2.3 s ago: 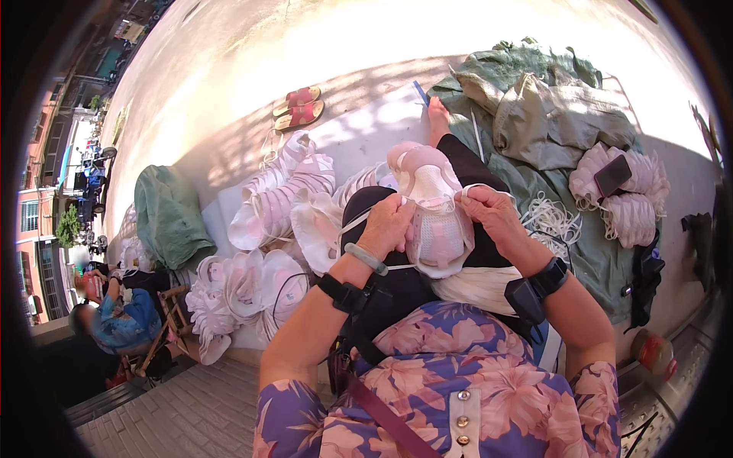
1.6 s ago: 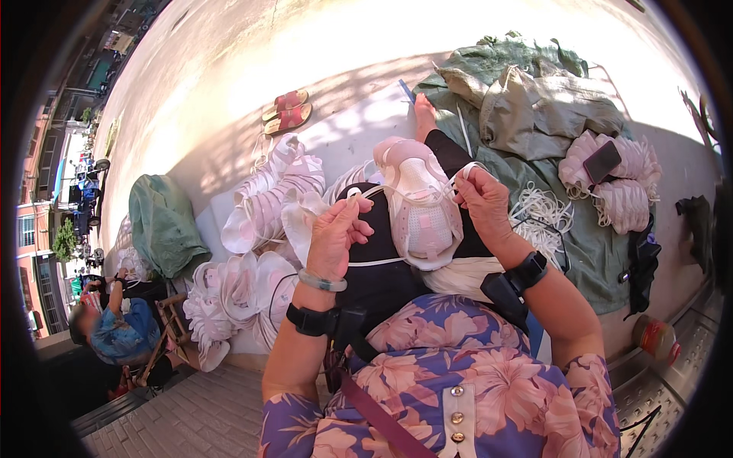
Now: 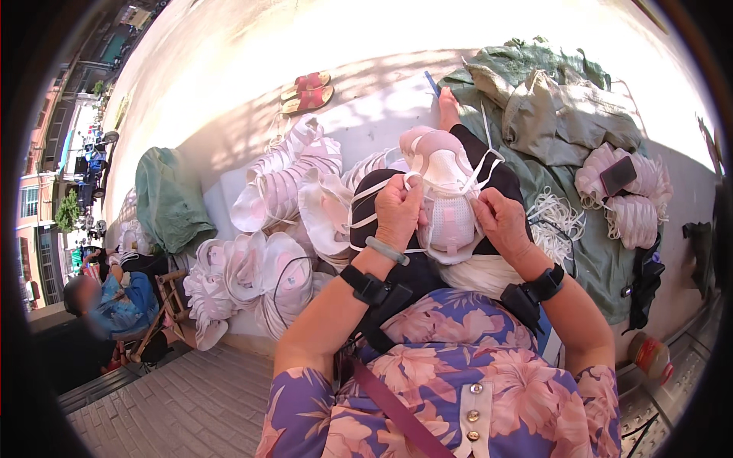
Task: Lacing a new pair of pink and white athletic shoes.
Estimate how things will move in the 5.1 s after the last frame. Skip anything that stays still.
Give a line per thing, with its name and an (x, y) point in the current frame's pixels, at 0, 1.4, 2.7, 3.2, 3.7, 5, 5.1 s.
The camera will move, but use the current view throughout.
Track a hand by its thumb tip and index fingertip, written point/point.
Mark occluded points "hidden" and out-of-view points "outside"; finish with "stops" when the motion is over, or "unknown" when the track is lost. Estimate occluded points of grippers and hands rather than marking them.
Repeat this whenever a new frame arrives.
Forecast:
left hand: (418, 182)/(419, 187) (436, 215)/(424, 194) (422, 214)/(423, 193) (413, 191)/(400, 181) (410, 201)/(410, 192) (437, 199)/(435, 189) (432, 199)/(431, 190)
right hand: (474, 202)/(482, 206) (471, 204)/(471, 203) (548, 224)/(554, 227) (547, 226)/(550, 217) (481, 225)/(478, 211) (481, 229)/(487, 203) (474, 228)/(480, 201)

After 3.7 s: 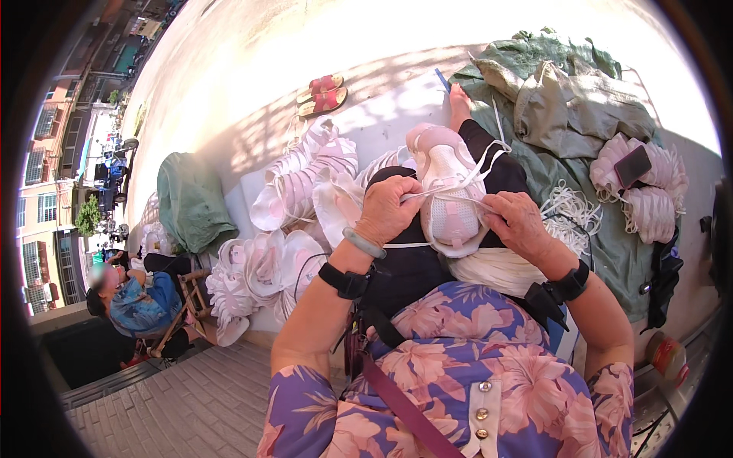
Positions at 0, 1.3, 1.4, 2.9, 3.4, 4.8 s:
white shoelace: (454, 189) (460, 187) (460, 187) (451, 189) (454, 193) (456, 172)
left hand: (418, 196)/(418, 187) (444, 193)/(442, 183) (439, 193)/(437, 184) (423, 181)/(426, 183) (427, 176)/(431, 173) (451, 190)/(449, 179)
right hand: (489, 219)/(485, 204) (489, 222)/(493, 195) (481, 221)/(486, 194) (472, 219)/(489, 209) (509, 212)/(514, 213) (469, 201)/(461, 181)

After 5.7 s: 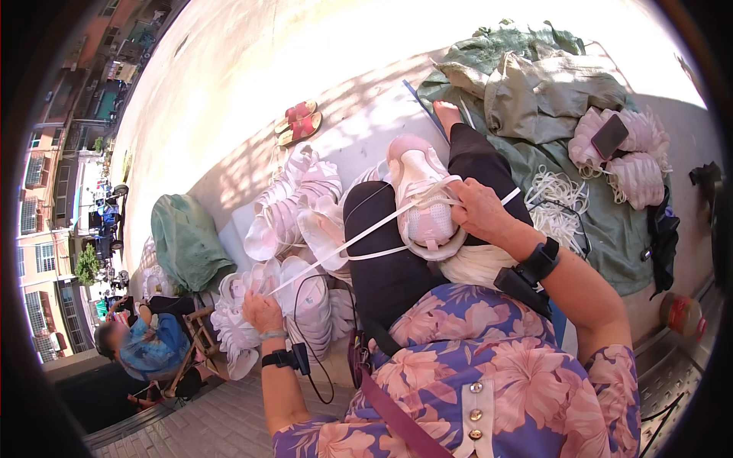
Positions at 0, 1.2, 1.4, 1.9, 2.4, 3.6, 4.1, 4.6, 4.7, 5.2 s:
left hand: (270, 297)/(267, 298) (417, 216)/(424, 196) (416, 212)/(417, 195) (403, 226)/(397, 228) (370, 227)/(365, 225) (246, 269)/(248, 279) (408, 218)/(408, 229) (392, 196)/(394, 201) (392, 203)/(390, 204) (392, 205)/(393, 209)
right hand: (459, 207)/(446, 182) (450, 194)/(458, 198) (445, 191)/(458, 195) (445, 189)/(452, 187) (469, 205)/(473, 198) (638, 187)/(637, 188) (464, 208)/(467, 216) (461, 191)/(459, 194) stops

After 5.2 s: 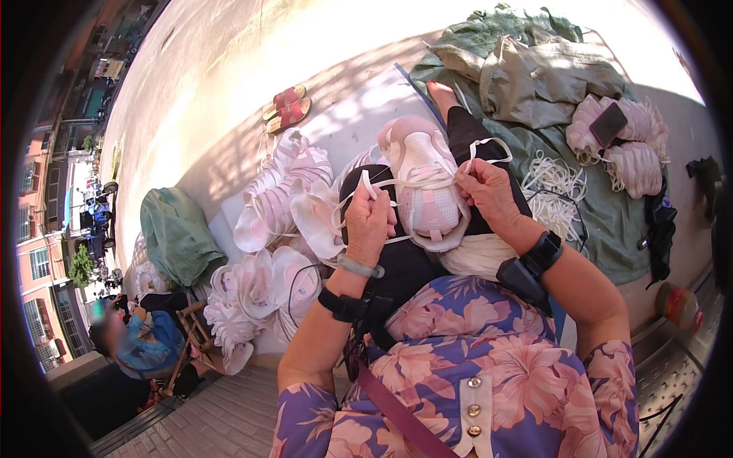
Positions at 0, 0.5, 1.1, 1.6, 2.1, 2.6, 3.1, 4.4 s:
pink and white athletic shoe: (426, 183) (425, 182) (427, 182) (428, 183) (424, 183) (418, 171) (426, 183) (424, 179)
white shoelace: (427, 182) (426, 181) (429, 181) (432, 181) (427, 179) (412, 177) (429, 184) (431, 176)
left hand: (385, 192)/(386, 196) (390, 185)/(392, 189) (398, 185)/(395, 185) (408, 183)/(402, 182) (422, 208)/(400, 179) (408, 205)/(406, 186) (416, 202)/(413, 185) (418, 209)/(414, 203)
right hand: (456, 176)/(457, 178) (457, 182)/(466, 183) (465, 184)/(469, 187) (466, 186)/(469, 187) (453, 186)/(454, 184) (417, 196)/(421, 196) (503, 204)/(505, 208) (450, 190)/(459, 184)

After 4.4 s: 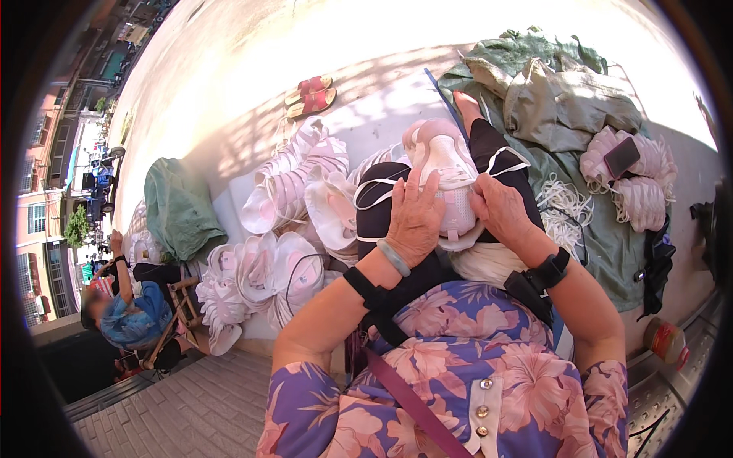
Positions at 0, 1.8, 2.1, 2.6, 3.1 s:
left hand: (439, 211)/(436, 204) (444, 204)/(438, 192) (444, 204)/(440, 195) (411, 181)/(411, 170) (399, 178)/(403, 168)
right hand: (472, 197)/(481, 193) (469, 200)/(468, 193) (462, 200)/(462, 196) (523, 197)/(526, 197) (481, 201)/(482, 194)

